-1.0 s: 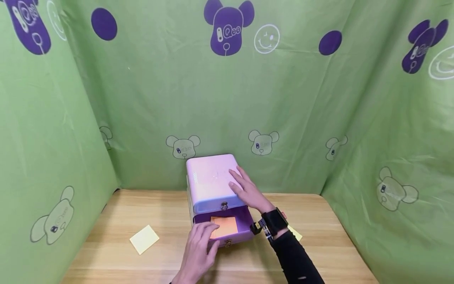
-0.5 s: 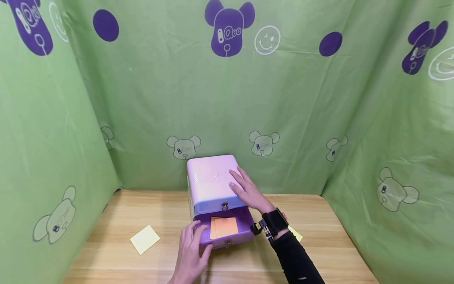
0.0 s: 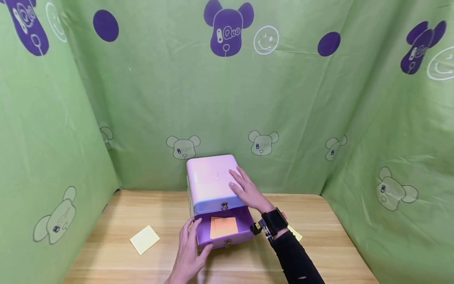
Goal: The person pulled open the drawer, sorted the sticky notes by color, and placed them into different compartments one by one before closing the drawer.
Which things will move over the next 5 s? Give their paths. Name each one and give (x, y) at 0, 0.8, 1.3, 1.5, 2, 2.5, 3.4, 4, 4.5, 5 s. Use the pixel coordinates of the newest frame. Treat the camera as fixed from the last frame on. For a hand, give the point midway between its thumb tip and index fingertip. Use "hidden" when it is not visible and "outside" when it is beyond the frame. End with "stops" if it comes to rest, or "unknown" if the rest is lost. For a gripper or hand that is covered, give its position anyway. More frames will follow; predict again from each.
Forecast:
purple drawer with metal handle: (225, 230) (225, 230) (224, 228) (223, 227) (223, 228) (223, 226) (222, 220) stops
left hand: (217, 230) (216, 228) (215, 225) (215, 225) (214, 224) (214, 223) (213, 218) (212, 214) (212, 212) (210, 206)

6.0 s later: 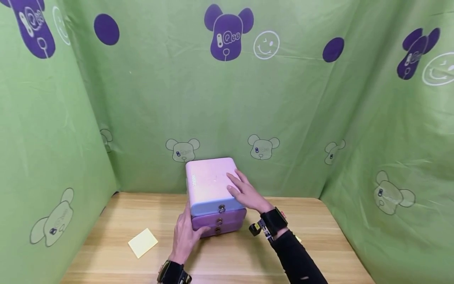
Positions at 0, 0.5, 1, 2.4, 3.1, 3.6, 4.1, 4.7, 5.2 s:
left hand: (210, 213) (210, 212) (211, 213) (232, 240) (234, 239) (232, 241) (232, 240) (232, 237) (231, 235)

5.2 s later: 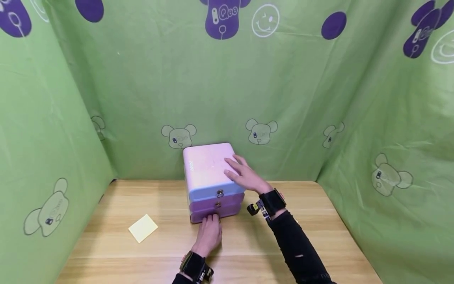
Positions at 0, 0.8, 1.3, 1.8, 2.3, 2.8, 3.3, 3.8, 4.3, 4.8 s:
purple drawer with metal handle: (216, 214) (217, 217) (218, 219) (219, 223) (220, 226) stops
left hand: (229, 221) (232, 226) (234, 232) (237, 239) (239, 246) (240, 248) (239, 245) (217, 221) (192, 219) (177, 221)

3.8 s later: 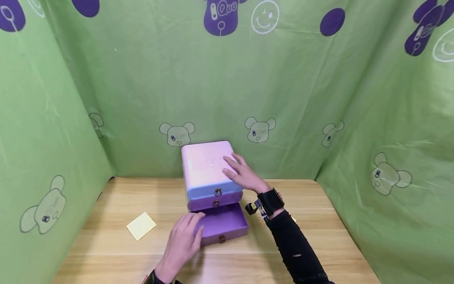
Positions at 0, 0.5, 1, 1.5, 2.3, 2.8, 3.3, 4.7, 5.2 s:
left hand: (215, 219) (190, 217) (175, 219) (166, 219) (158, 221) (156, 227) (155, 224) (149, 220) (156, 219)

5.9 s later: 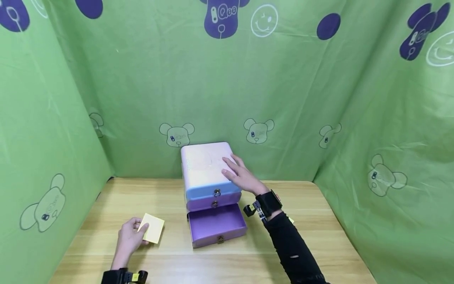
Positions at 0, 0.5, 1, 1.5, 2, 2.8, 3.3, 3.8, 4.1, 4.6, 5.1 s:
yellow sticky note pad: (151, 228) (155, 228) (161, 226) (168, 223) (175, 222) (184, 218) (190, 216) (196, 217) (200, 218) (205, 216) (210, 216)
left hand: (159, 223) (163, 222) (169, 220) (175, 216) (182, 215) (189, 211) (195, 211) (200, 211) (204, 212) (208, 211) (213, 212)

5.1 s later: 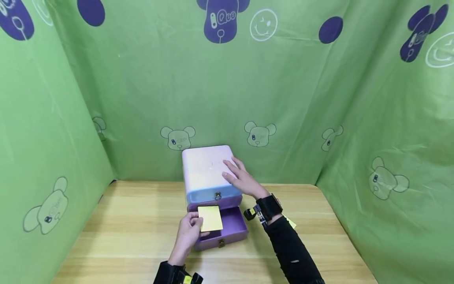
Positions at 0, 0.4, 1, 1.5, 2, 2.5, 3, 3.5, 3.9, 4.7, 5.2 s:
yellow sticky note pad: (210, 219) (213, 219) (217, 222) (220, 222) (221, 224) (223, 225) stops
left hand: (213, 215) (216, 216) (221, 218) (225, 218) (227, 220) (228, 222) (232, 221) (233, 219) (236, 218) (227, 190) (221, 183)

